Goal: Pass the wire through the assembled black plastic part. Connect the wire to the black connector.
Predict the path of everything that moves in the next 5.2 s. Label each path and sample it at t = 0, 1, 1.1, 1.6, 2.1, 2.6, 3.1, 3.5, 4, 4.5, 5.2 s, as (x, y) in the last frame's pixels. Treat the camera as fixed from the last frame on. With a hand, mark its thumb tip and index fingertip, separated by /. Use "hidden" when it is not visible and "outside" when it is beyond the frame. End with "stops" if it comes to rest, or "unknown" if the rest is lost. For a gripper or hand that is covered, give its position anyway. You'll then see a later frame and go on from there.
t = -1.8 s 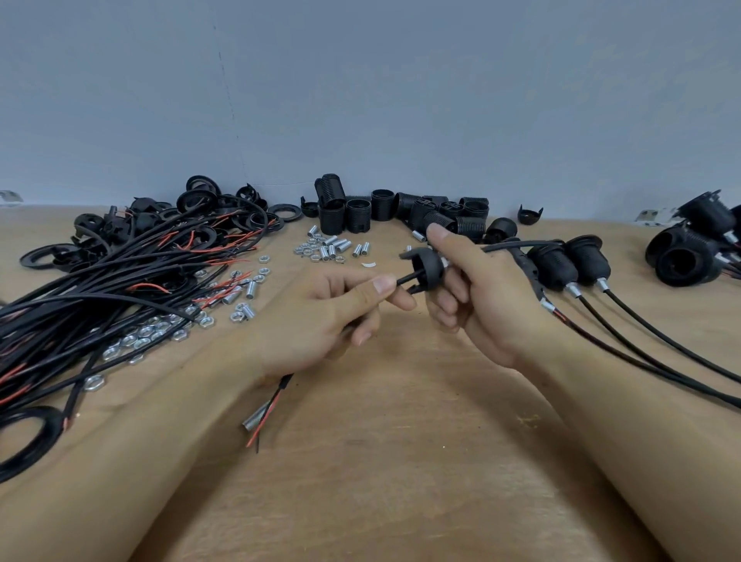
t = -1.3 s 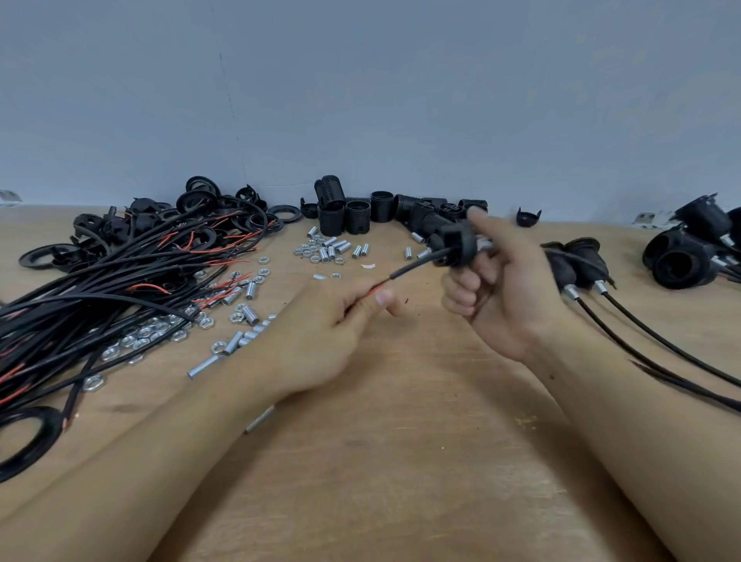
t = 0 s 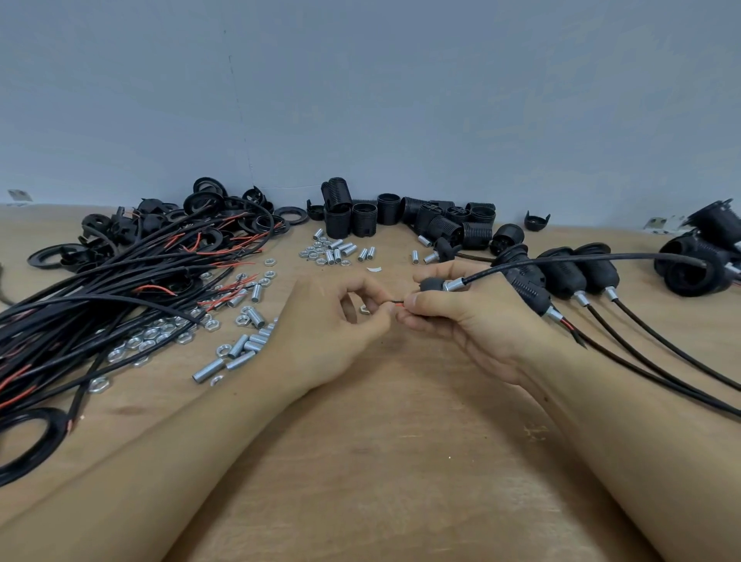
black cable with red and black leads: (567, 258) (582, 272) (582, 272) (623, 272) (612, 275) (572, 354) (561, 382) (560, 388) (557, 385) (555, 391) (551, 386)
black plastic cap with metal stem: (434, 287) (462, 269) (460, 270) (492, 245) (483, 235) (455, 257) (451, 259) (450, 264) (448, 267) (452, 265) (442, 268)
black threaded socket connector: (336, 193) (336, 193) (340, 190) (387, 179) (400, 276) (376, 292) (380, 293) (381, 294) (378, 292) (385, 295) (387, 299)
left hand: (391, 310)/(394, 311) (347, 204)/(353, 208) (337, 183)/(323, 175) (398, 195)/(369, 158) (407, 262)/(389, 246) (384, 257)/(400, 291) (385, 258)/(396, 292) (387, 256)/(400, 291) (385, 252)/(395, 286) (391, 258)/(397, 288) (395, 260)/(399, 288)
right hand: (402, 307)/(411, 278) (429, 282)/(435, 259) (425, 282)/(433, 261) (457, 250)/(466, 228) (445, 246)/(456, 215) (409, 262)/(425, 234) (405, 262)/(421, 237) (409, 264)/(421, 245) (408, 264)/(413, 250) (416, 258)/(419, 245) (406, 274)/(403, 255)

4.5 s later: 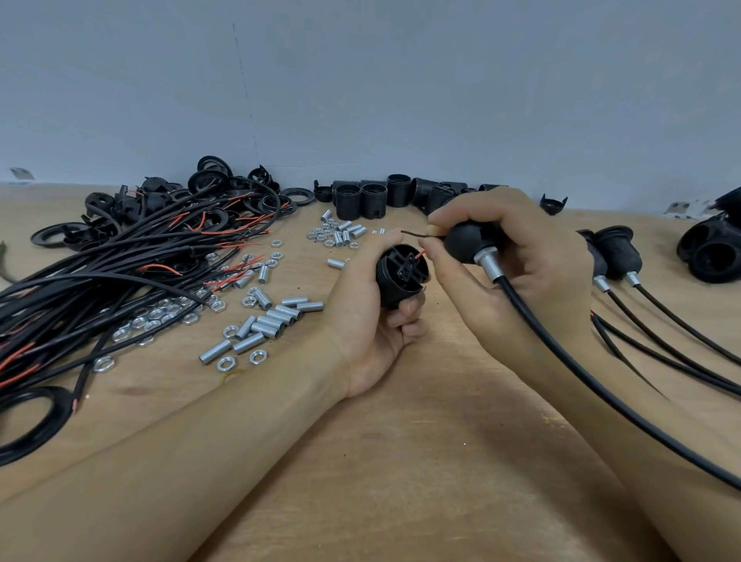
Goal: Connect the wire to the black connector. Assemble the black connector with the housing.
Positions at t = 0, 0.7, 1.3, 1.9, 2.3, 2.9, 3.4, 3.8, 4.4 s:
black cable with red and black leads: (585, 377) (579, 372) (582, 373) (597, 324) (602, 315) (586, 336) (587, 318) (580, 253) (590, 246)
black plastic cap with metal stem: (474, 242) (462, 246) (460, 250) (458, 254) (459, 254) (452, 259) (448, 245) (426, 247) (438, 253)
left hand: (405, 237)/(412, 268) (410, 239)/(414, 269) (407, 245)/(414, 270) (418, 250)/(404, 277) (423, 249)/(406, 276) (402, 254)/(400, 277) (400, 249)/(410, 270) (393, 247)/(407, 262) (397, 232)/(403, 272)
right hand: (434, 236)/(439, 220) (423, 253)/(421, 232) (413, 257)/(422, 239) (418, 270)/(422, 251) (419, 270)/(419, 254) (411, 272)/(414, 257) (414, 261)/(406, 223) (415, 254)/(406, 227) (446, 250)/(419, 231)

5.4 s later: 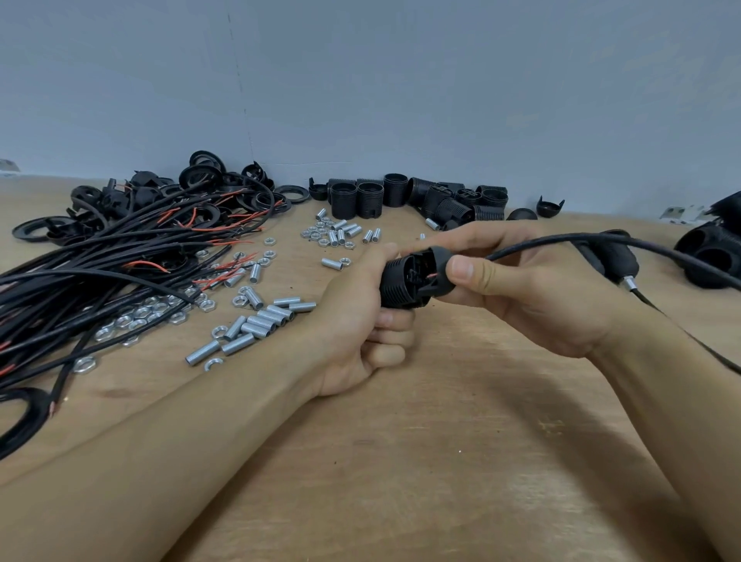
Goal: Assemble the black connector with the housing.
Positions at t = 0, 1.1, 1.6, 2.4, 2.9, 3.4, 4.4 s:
black cable with red and black leads: (602, 238) (575, 250) (575, 252) (571, 262) (563, 255) (570, 269) (557, 278)
black plastic cap with metal stem: (437, 270) (430, 267) (434, 266) (429, 264) (424, 266) (423, 269) (412, 266)
black threaded socket connector: (404, 283) (400, 271) (400, 273) (400, 276) (396, 273) (393, 270) (389, 275)
left hand: (404, 247)/(410, 282) (396, 223)/(417, 267) (392, 227)/(409, 274) (381, 231)/(395, 282) (376, 231)/(400, 280) (383, 229)/(403, 278) (360, 229)/(395, 267)
right hand: (448, 271)/(417, 252) (439, 254)/(419, 253) (443, 242)/(417, 254) (434, 242)/(420, 259) (429, 246)/(418, 259) (429, 247)/(416, 257) (412, 278)/(405, 265)

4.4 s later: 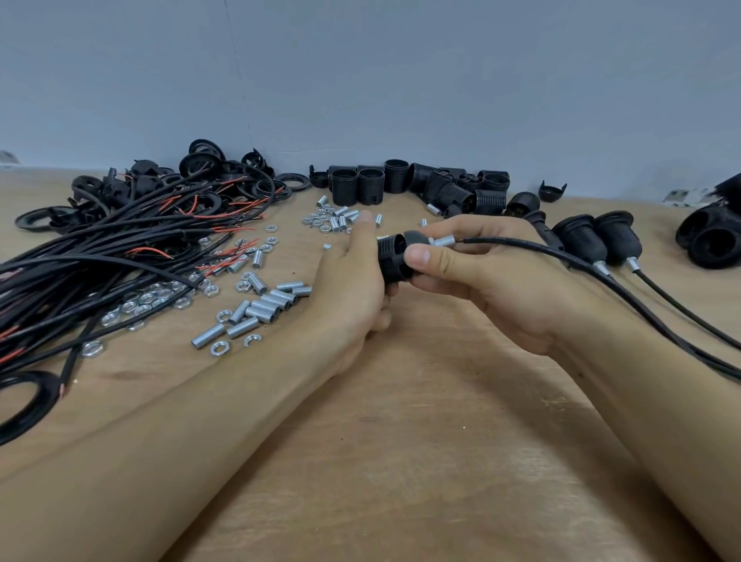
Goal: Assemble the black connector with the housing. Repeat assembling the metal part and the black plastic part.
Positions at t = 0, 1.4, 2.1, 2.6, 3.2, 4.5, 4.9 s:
black cable with red and black leads: (562, 255) (571, 244) (580, 231) (579, 234) (574, 244) (565, 223) (577, 227)
black plastic cap with metal stem: (416, 247) (417, 250) (430, 251) (435, 238) (423, 260) (425, 224) (428, 220)
black threaded socket connector: (393, 258) (391, 263) (395, 258) (378, 257) (393, 277) (393, 289) (393, 289)
left hand: (363, 212)/(398, 251) (422, 221)/(426, 248) (438, 222)/(419, 245) (378, 204)/(366, 242) (433, 283)/(445, 233) (421, 247)/(427, 183) (428, 238)/(425, 192)
right hand: (416, 258)/(409, 247) (465, 184)/(411, 235) (459, 193)/(439, 235) (444, 224)/(431, 246) (456, 216)/(418, 256) (481, 171)/(432, 218) (492, 169)/(418, 193)

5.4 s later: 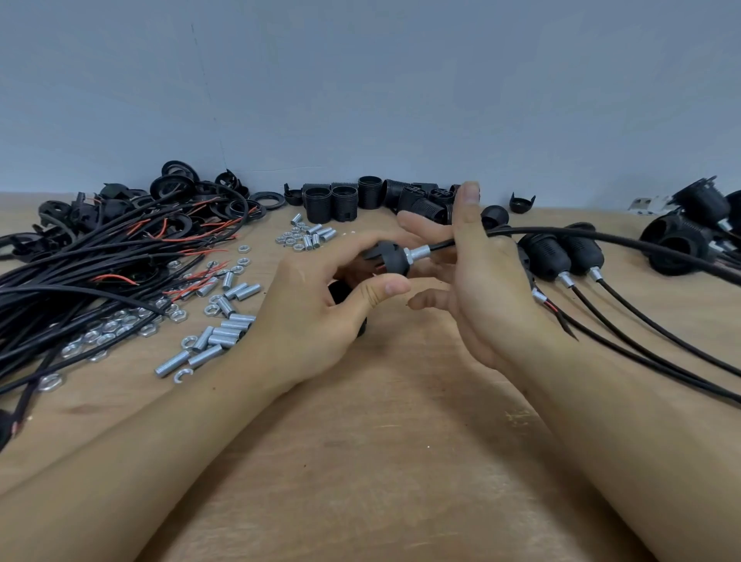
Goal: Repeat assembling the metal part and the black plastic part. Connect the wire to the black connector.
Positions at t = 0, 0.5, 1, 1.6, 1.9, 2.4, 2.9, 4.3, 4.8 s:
black cable with red and black leads: (550, 231) (523, 248) (522, 266) (452, 322) (440, 296) (426, 305) (441, 320) (413, 296) (501, 319)
black plastic cap with metal stem: (391, 260) (396, 252) (411, 250) (442, 330) (437, 338) stops
black threaded socket connector: (350, 306) (350, 306) (350, 306) (350, 306) (350, 306) (334, 295) (337, 294) (339, 289) (330, 285)
left hand: (412, 270)/(416, 233) (395, 262)/(396, 258) (366, 225)/(351, 243) (376, 235)/(364, 251) (391, 305)/(381, 281) (381, 235)/(378, 247) (356, 237)/(358, 249) (339, 246)/(345, 269) (337, 247)/(343, 267)
right hand: (461, 182)/(390, 228) (430, 196)/(363, 247) (420, 200)/(402, 230) (376, 267)/(371, 262) (402, 231)/(391, 244) (389, 248)/(385, 265) (383, 247)/(387, 254) (361, 283)/(363, 294) (361, 265)/(343, 275)

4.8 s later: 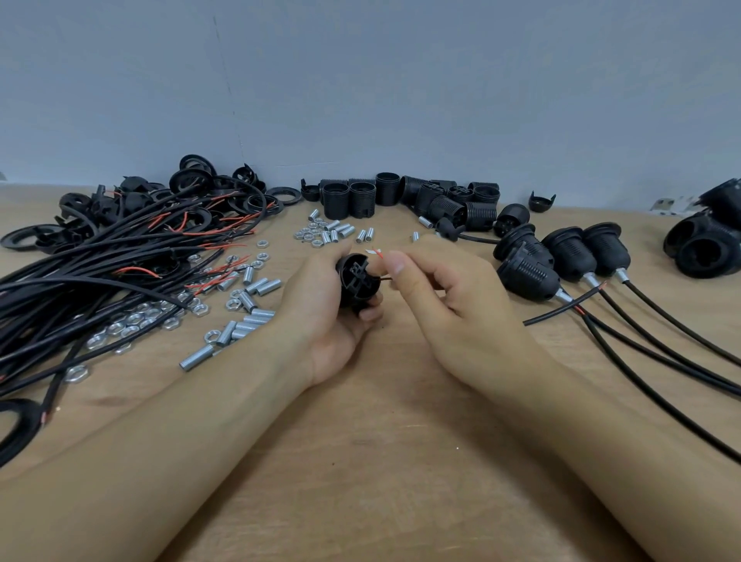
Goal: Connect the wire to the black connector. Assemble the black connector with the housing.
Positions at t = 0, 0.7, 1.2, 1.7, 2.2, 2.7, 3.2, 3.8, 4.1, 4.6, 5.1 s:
black cable with red and black leads: (535, 320) (437, 293) (430, 294) (443, 312) (506, 330) (467, 295) (461, 266) (595, 300) (591, 297) (607, 297) (606, 304)
black plastic cap with metal stem: (474, 338) (474, 338) (474, 338) (474, 338) (474, 338) (428, 283) (417, 264) (438, 269) (423, 277) (425, 302) (412, 298)
black threaded socket connector: (357, 282) (368, 286) (372, 285) (387, 283) (359, 278) (342, 256) (359, 263) (374, 263) (368, 269) (385, 290) (386, 285)
left hand: (361, 243)/(368, 263) (355, 240)/(366, 265) (345, 219)/(375, 263) (419, 246)/(415, 255) (393, 276)/(383, 262) (375, 255)/(364, 242) (393, 244)/(383, 245) (393, 228)/(401, 245) (383, 230)/(375, 255) (372, 229)/(384, 275) (365, 229)/(368, 272)
right hand: (389, 262)/(370, 272) (384, 273)/(383, 284) (383, 272)/(382, 284) (431, 212)/(411, 257) (459, 314)/(441, 290) (399, 311)/(393, 269) (395, 289)/(395, 239) (389, 294)/(394, 251) (386, 295)/(385, 271) (402, 278)/(394, 271) (403, 286)/(386, 291)

